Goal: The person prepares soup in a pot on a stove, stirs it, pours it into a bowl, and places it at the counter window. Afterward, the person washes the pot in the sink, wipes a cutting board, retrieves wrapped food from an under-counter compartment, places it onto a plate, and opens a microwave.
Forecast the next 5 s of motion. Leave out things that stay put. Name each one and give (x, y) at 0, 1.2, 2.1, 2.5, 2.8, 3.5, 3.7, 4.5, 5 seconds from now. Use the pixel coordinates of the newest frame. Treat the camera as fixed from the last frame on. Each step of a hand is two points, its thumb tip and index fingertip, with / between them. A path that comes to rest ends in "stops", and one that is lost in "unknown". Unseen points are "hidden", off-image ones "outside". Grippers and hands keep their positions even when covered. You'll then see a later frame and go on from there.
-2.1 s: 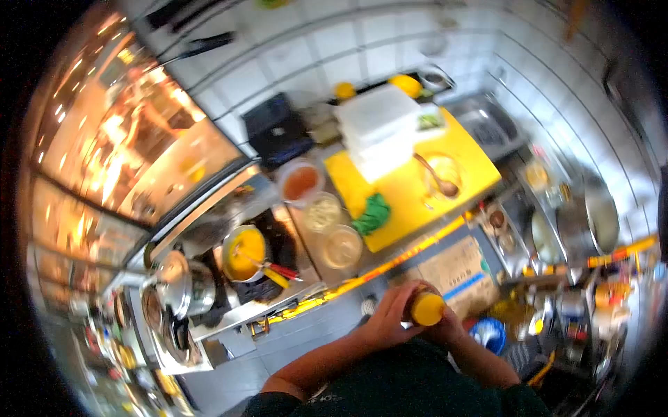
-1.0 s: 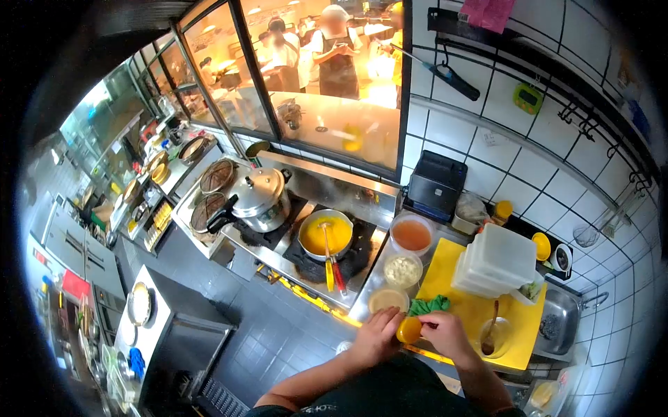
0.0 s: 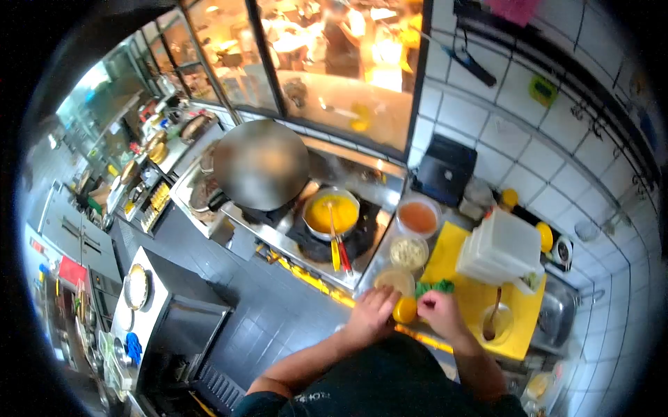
jar with yellow lid: (404, 310) (389, 299) (392, 304) (395, 307) (391, 305) (378, 396) (361, 408) (344, 381) (356, 396)
left hand: (392, 317)/(398, 292) (395, 311)/(390, 285) (392, 315)/(392, 286) (393, 315)/(394, 289) (395, 314)/(392, 287) (336, 381)/(394, 389) outside/(385, 415) (342, 405)/(379, 388) (345, 415)/(384, 382)
right hand: (418, 305)/(418, 303) (409, 297)/(407, 295) (412, 299)/(408, 300) (408, 304)/(410, 306) (408, 303)/(405, 301) (406, 410)/(412, 401) outside (420, 405)/outside (391, 398)/(402, 416)

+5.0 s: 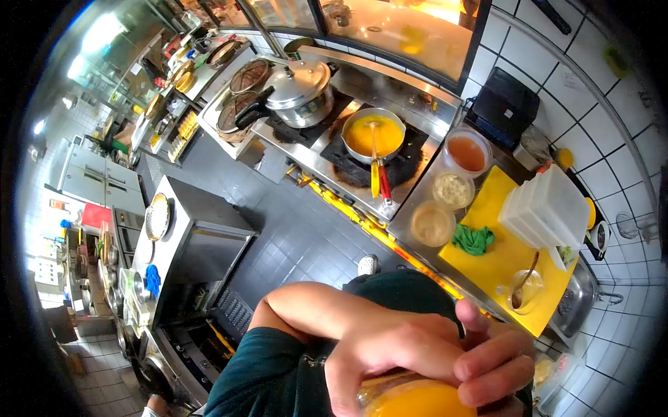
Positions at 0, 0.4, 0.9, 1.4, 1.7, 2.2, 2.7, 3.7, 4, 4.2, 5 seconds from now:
jar with yellow lid: (413, 398) (413, 410) (411, 406) (453, 325) (454, 294) (462, 278) (461, 270) (442, 248) (444, 248) (440, 252) (470, 269)
left hand: outside/(469, 386) outside outside (447, 346)/(482, 278) (455, 313)/(472, 257) (458, 300)/(479, 235) (461, 289)/(474, 228) (447, 282)/(456, 214) (444, 282)/(456, 217) (437, 289)/(452, 222) (461, 255)/(476, 204)
right hand: (453, 395)/outside (477, 408)/outside (472, 414)/(485, 404) (484, 344)/(499, 302) (493, 296)/(506, 287) (496, 272)/(511, 266) (497, 268)/(502, 257) (487, 251)/(490, 239) (483, 251)/(499, 246) (478, 254)/(490, 248) (455, 236)/(468, 229)

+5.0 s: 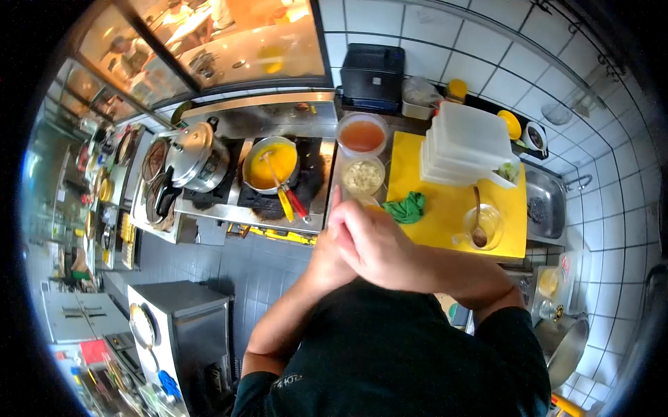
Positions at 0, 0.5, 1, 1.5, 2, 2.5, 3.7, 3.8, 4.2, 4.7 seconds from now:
jar with yellow lid: (381, 252) (404, 250) (408, 152) (408, 144) (408, 138) stops
ladle with yellow handle: (279, 186) (279, 186) (279, 186) (279, 186) (279, 186) (279, 186) (263, 190) (263, 197) (269, 204) (262, 190)
clear plastic seal strip: hidden hidden (494, 297) (433, 384) hidden hidden hidden hidden hidden hidden
left hand: (371, 242)/(352, 193) (402, 273)/(418, 233) (416, 163)/(409, 139) (408, 140)/(403, 122) (399, 220)/(405, 191) (288, 235)/(279, 212) (268, 222)/(265, 217) (269, 229)/(268, 224) (270, 230)/(269, 223) (271, 221)/(267, 215)
right hand: (336, 236)/(339, 226) (572, 157)/(573, 148) (498, 295)/(493, 293) (436, 393)/(436, 393) (445, 373)/(449, 377) (417, 292)/(423, 284) (430, 310)/(433, 309) (429, 310)/(433, 311) (433, 317)/(433, 312) (435, 318)/(438, 318)

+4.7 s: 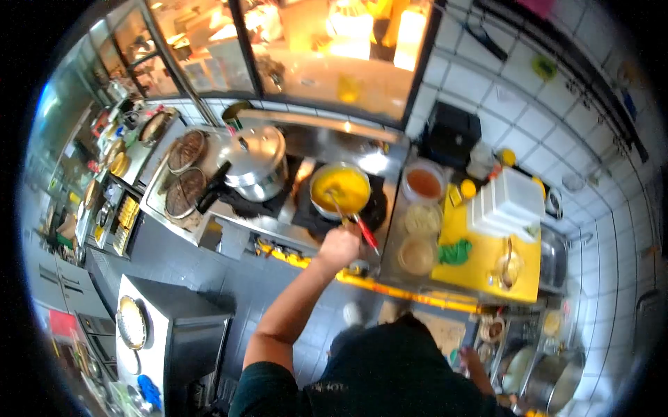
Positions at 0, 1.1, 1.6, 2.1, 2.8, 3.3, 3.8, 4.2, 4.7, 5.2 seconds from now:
ladle with yellow handle: (340, 214) (354, 213) stops
clear round tub of white powder: hidden hidden hidden hidden hidden hidden hidden hidden (493, 293) (490, 309)
steel sliding cabinet door: hidden hidden hidden hidden hidden (490, 304) (489, 308) (490, 310) (471, 306) (454, 302)
left hand: (358, 245)/(353, 238) (451, 322)/(452, 303) (410, 317)/(407, 299) (315, 318)/(307, 313) (340, 325)/(336, 316) (448, 337)/(448, 330) (484, 308)/(493, 302) (487, 312)/(496, 306) (472, 310)/(484, 295) (465, 290)/(468, 279)
right hand: (457, 354)/(459, 353) (444, 391)/(445, 393) (537, 278)/(537, 267) (548, 85)/(549, 81) (559, 163)/(573, 148) (458, 382)/(468, 376) (436, 398)/(443, 397) (438, 400)/(444, 400) (442, 397)/(446, 396) (441, 394)/(446, 393)

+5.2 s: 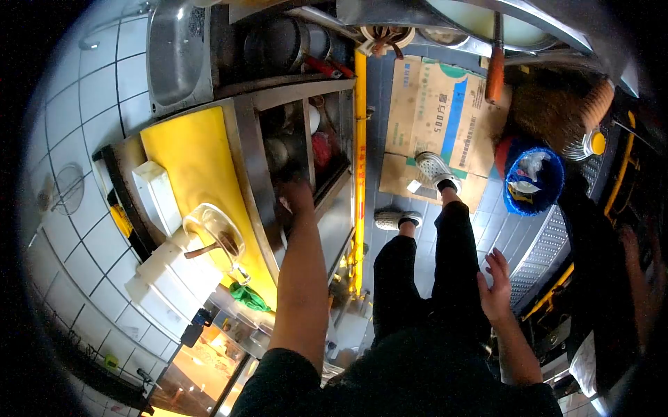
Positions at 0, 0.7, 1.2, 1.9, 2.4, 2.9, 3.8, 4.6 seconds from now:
ladle with yellow handle: (276, 351) (276, 351) (276, 351) (274, 351) (280, 358) (276, 369) (275, 376) (275, 376)
clear round tub of white powder: (304, 169) (349, 201) (305, 329) (256, 355) (246, 349) (242, 339) (252, 348) (253, 351)
left hand: (303, 179)/(287, 175) (358, 234)/(354, 230) (313, 390)/(299, 387) (287, 364)/(275, 362) (285, 369)/(283, 366) (282, 380)/(280, 379) (278, 386)/(277, 386) (278, 386)/(277, 385)
right hand: (481, 274)/(488, 256) (424, 255)/(430, 227) (308, 344)/(301, 325) (246, 378)/(244, 367) (237, 370)/(236, 360) (229, 357)/(229, 348) (243, 364)/(238, 352) (244, 366)/(241, 355)

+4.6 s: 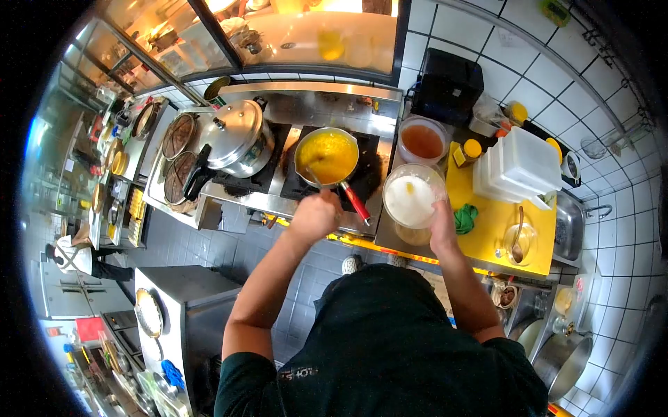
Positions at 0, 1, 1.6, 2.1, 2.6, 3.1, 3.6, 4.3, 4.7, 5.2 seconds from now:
ladle with yellow handle: (317, 181) (367, 225) (375, 224) (354, 214) (301, 187) (361, 206) (374, 203) (374, 210) (365, 208) (375, 213)
clear round tub of white powder: (414, 196) (392, 180) (391, 185) (389, 185) (402, 186) (386, 177) (388, 176) (388, 182) stops
left hand: (337, 207)/(334, 203) (344, 273)/(353, 263) (349, 270)/(361, 257) (321, 244)/(325, 236) (276, 217)/(283, 209) (334, 254)/(344, 241) (343, 259)/(357, 247) (346, 262)/(357, 245) (337, 246)/(343, 235) (351, 266)/(355, 255)
right hand: (436, 202)/(431, 190) (416, 184)/(413, 175) (415, 186)/(414, 173) (411, 186)/(409, 176) (423, 188)/(422, 181) (409, 180)/(407, 171) (411, 179)/(409, 170) (410, 182)/(409, 172) (410, 184)/(411, 174) (413, 185)/(412, 178)

